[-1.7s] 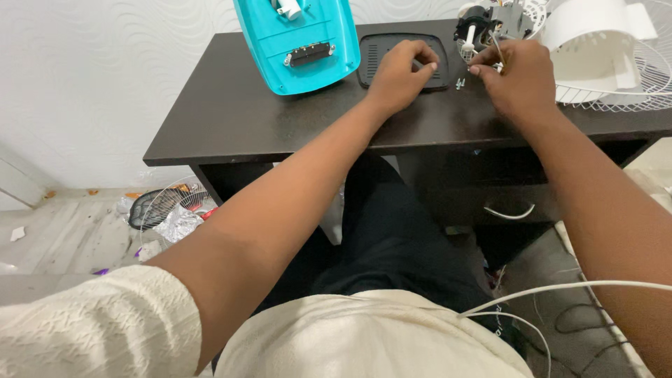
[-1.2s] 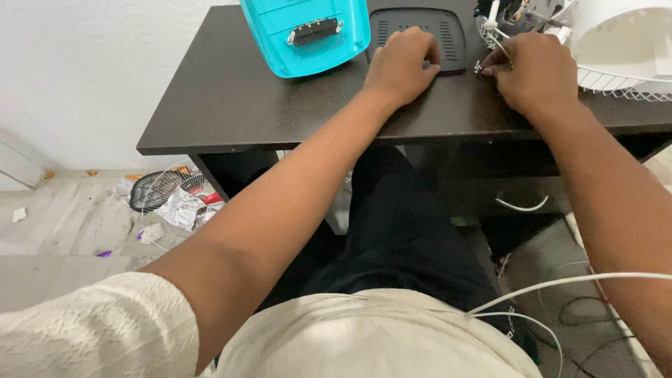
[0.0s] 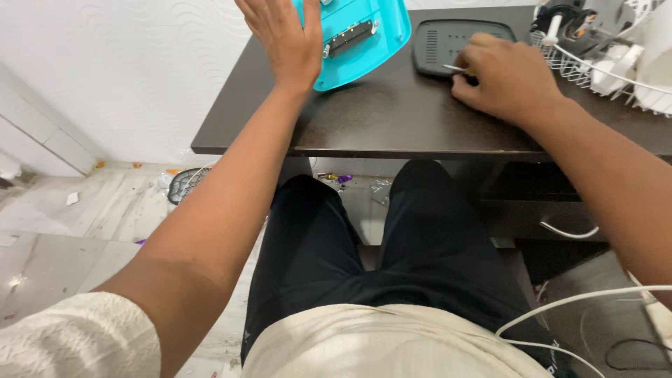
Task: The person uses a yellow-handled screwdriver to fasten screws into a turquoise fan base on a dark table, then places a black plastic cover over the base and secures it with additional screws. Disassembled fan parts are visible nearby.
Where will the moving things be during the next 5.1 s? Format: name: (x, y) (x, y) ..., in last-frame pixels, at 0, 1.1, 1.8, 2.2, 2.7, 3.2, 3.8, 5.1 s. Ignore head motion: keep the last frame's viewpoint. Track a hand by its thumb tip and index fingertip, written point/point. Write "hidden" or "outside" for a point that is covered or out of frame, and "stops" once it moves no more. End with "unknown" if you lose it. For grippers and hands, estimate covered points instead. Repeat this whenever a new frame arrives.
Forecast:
turquoise fan base: (355, 31) (359, 28) (349, 67) (351, 77) (351, 75) (368, 77) (366, 80) (335, 71)
black vented plastic cover: (458, 46) outside (434, 8) (393, 18) (366, 25) (354, 28) (360, 28) (379, 26)
yellow-handled screwdriver: (460, 70) hidden hidden hidden (444, 10) (437, 15) (447, 18) (455, 40)
left hand: outside (319, 13)/outside outside outside (308, 1)/(293, 1) (302, 24)/(296, 22) (310, 35)/(300, 17) (334, 24)/(336, 34)
right hand: (457, 80)/(467, 66) outside outside outside outside/(427, 16) (409, 14)/(418, 20) (413, 17)/(414, 4) (427, 29)/(434, 22)

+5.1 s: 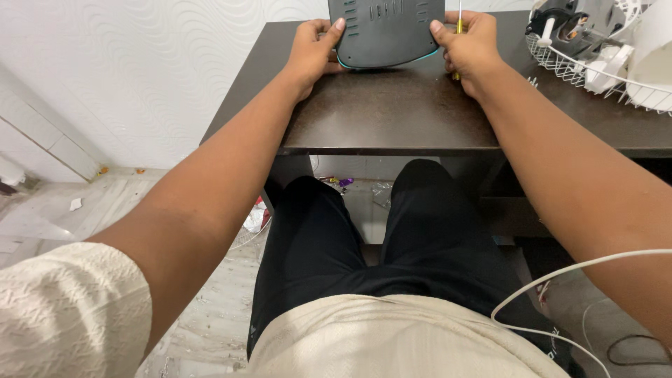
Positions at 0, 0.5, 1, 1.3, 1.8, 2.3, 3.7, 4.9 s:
turquoise fan base: (342, 65) (341, 69) (334, 72) (337, 85) (332, 84) (334, 80) (331, 80) hidden
black vented plastic cover: (385, 23) (386, 20) (383, 21) (378, 29) (377, 33) (376, 31) (377, 30) (369, 23)
yellow-handled screwdriver: (459, 37) (458, 36) (455, 43) (449, 45) (449, 29) (455, 20) (458, 21) (453, 31)
left hand: (342, 21)/(343, 31) (343, 28)/(341, 36) (338, 19)/(329, 14) (333, 4)/(343, 20) (335, 7)/(347, 24) (311, 4)/(336, 22) (323, 4)/(330, 7) (352, 33)/(326, 8)
right hand: (431, 26)/(438, 20) (433, 34)/(441, 19) (437, 36)/(442, 24) (430, 8)/(434, 33) (425, 10)/(431, 38) (424, 13)/(440, 3) (428, 21)/(434, 15) (427, 25)/(430, 51)

